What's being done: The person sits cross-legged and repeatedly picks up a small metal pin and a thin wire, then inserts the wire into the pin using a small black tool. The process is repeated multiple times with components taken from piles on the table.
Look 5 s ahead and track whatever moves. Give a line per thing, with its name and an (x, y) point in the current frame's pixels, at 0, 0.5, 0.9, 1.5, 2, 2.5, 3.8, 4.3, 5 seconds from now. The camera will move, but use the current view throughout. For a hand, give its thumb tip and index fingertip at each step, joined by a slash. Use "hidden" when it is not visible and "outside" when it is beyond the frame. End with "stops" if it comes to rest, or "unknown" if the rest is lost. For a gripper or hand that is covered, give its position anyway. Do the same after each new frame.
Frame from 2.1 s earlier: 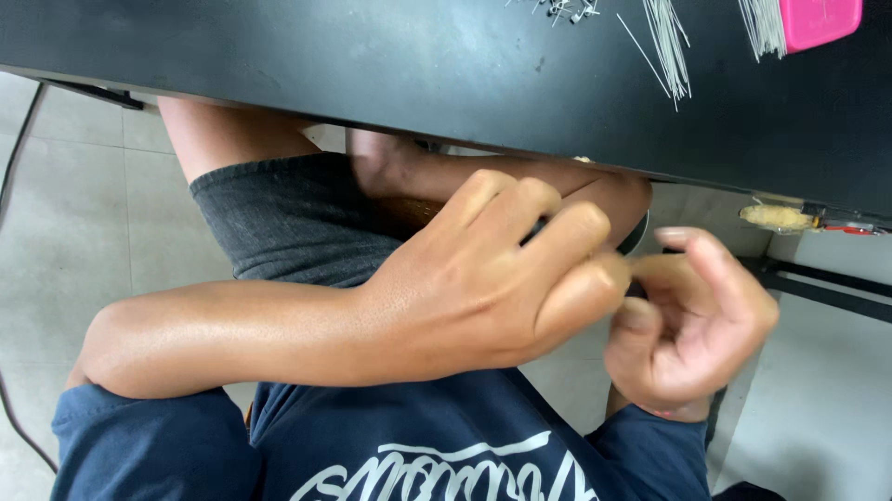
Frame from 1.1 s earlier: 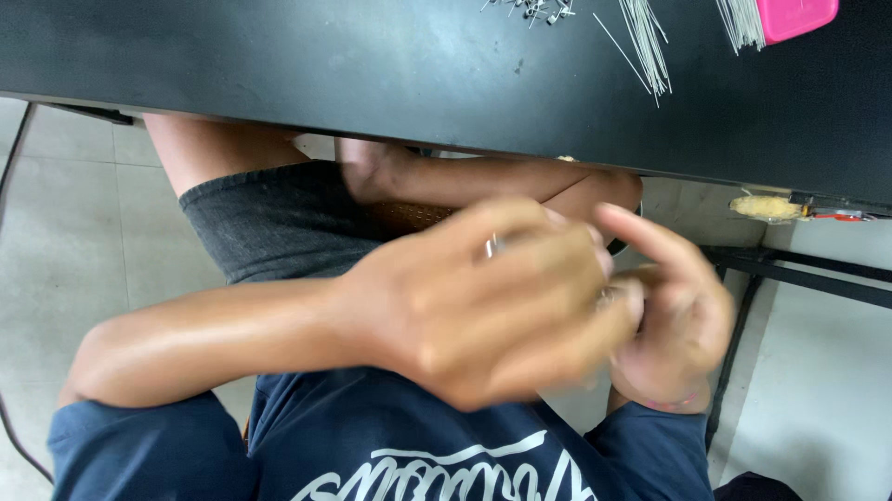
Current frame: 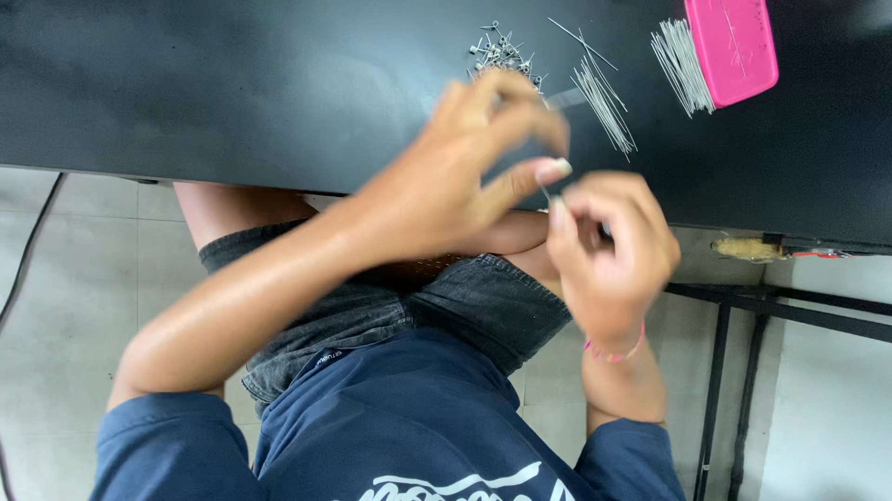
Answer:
black coiling tool with metal rod: (541, 104) (554, 306) (549, 378) (552, 358) (550, 309) hidden (496, 279) (502, 287) (494, 288)
black winding cap: (604, 234) hidden hidden hidden (626, 319) (593, 317) (580, 328) (584, 333) (587, 340)
thin silver wire: (546, 195) (563, 283) (584, 387) (589, 316) (593, 260) (582, 245) hidden hidden hidden
left hand: (560, 177)/(560, 152) (528, 308)/(536, 287) (541, 353)/(542, 338) (544, 371)/(592, 376) (550, 324)/(576, 302) (547, 316)/(568, 298) (539, 289)/(509, 326) (547, 286)/(546, 298) (519, 292)/(512, 331)
right hand: (562, 197)/(564, 213) (634, 336)/(643, 320) (606, 394)/(612, 386) (572, 371)/(614, 393) (631, 341)/(664, 295) (563, 333)/(613, 297) (613, 314)/(600, 264) (597, 346)/(581, 264) (614, 328)/(611, 272)

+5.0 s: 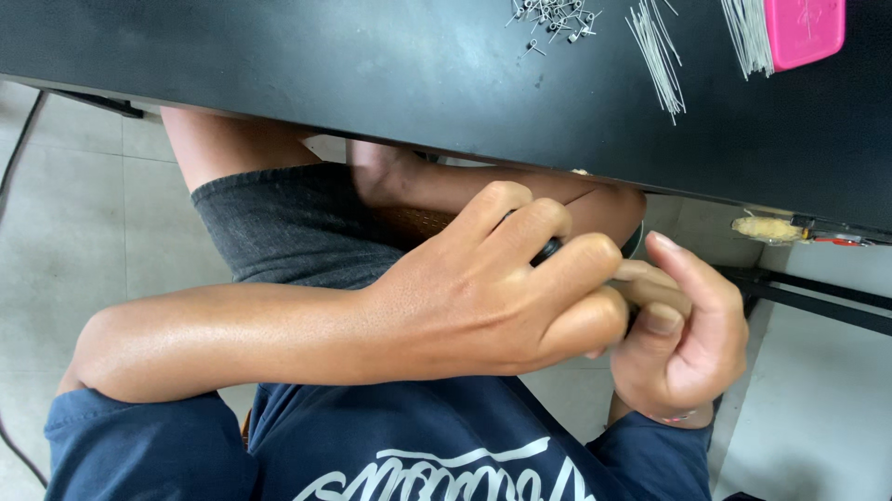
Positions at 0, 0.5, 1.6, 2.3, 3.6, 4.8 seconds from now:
black coiling tool with metal rod: (548, 252) (549, 256) (543, 250) (543, 249) hidden (644, 247)
black winding cap: (630, 316) hidden hidden hidden (702, 95) (672, 301)
left hand: (579, 258)/(564, 302) (596, 261)/(572, 292) (606, 267)/(573, 291) (576, 245)/(566, 291) (586, 50)/outside (634, 214)/(610, 207)
right hand: (667, 305)/(662, 243) (641, 326)/(617, 233) (640, 317)/(611, 226) (657, 310)/(646, 253) (693, 61)/(694, 80) (701, 281)/(681, 283)

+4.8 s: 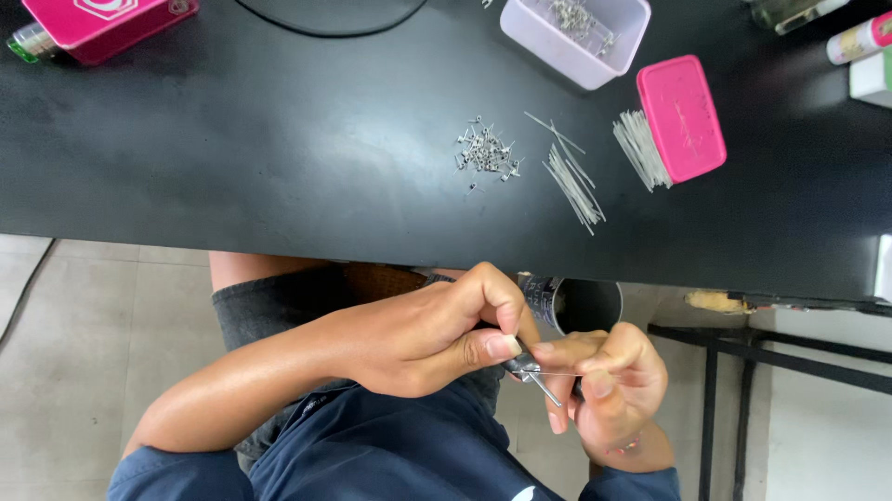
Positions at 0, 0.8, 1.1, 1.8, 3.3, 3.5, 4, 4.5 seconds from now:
black coiling tool with metal rod: (520, 362) (516, 341) (520, 329) (525, 355) (496, 325) (493, 324) (485, 323) (485, 326)
black winding cap: (578, 390) (587, 355) (591, 342) (566, 365) (573, 373) (569, 368) (563, 368) (570, 371)
thin silver wire: (559, 373) (556, 318) (555, 294) hidden hidden hidden hidden hidden
left hand: (506, 342)/(501, 332) (508, 352)/(549, 337) (520, 341)/(541, 322) (528, 363)/(542, 350) (523, 323)/(523, 344) (528, 330)/(532, 333) (513, 327)/(509, 355) (522, 322)/(530, 336)
right hand: (595, 374)/(586, 375) (595, 299)/(591, 334) (603, 355)/(602, 330) (570, 369)/(566, 342) (567, 387)/(569, 327) (567, 382)/(552, 309) (579, 365)/(616, 323) (561, 384)/(561, 312)

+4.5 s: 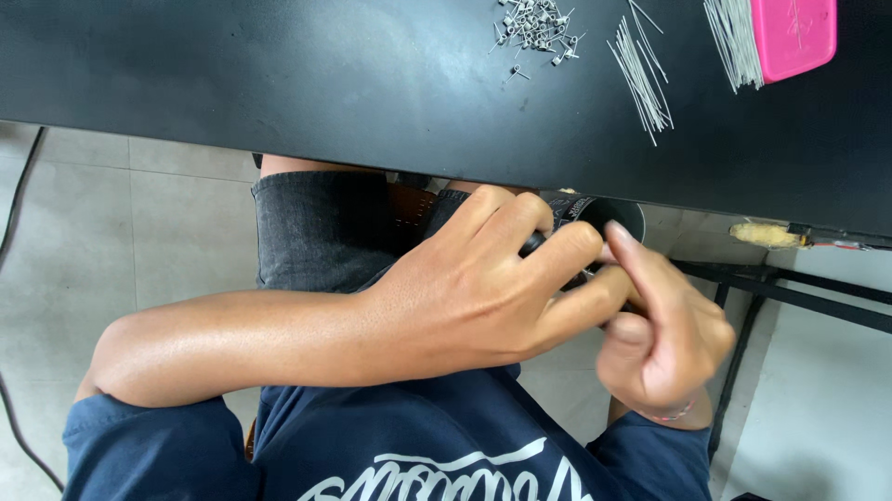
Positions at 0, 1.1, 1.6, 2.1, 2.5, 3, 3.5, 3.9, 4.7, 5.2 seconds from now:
black coiling tool with metal rod: (532, 245) (532, 246) (511, 232) (525, 249) (516, 278) (521, 210) (520, 47) (603, 84) (602, 359) (585, 322)
black winding cap: (631, 306) (630, 316) (593, 303) (621, 315) (629, 315) (708, 196) (681, 129) (681, 235) hidden hidden
thin silver wire: hidden hidden hidden hidden hidden hidden hidden (609, 179) (621, 357) (628, 352)
left hand: (586, 240)/(592, 260) (592, 243)/(600, 257) (556, 233)/(569, 249) (568, 248)/(558, 278) (614, 371)/(613, 339) (534, 253)/(532, 197) (546, 89)/(505, 28) (604, 147)/(585, 149) (596, 326)/(591, 313) (598, 352)/(612, 332)
right hand: (623, 321)/(623, 233) (620, 331)/(631, 239) (578, 314)/(615, 322) (598, 324)/(614, 254) (681, 272)/(571, 221) (683, 215)/(700, 194) (679, 79)/(673, 98) (639, 192)/(637, 206) (631, 367)/(660, 380) (645, 369)/(651, 360)

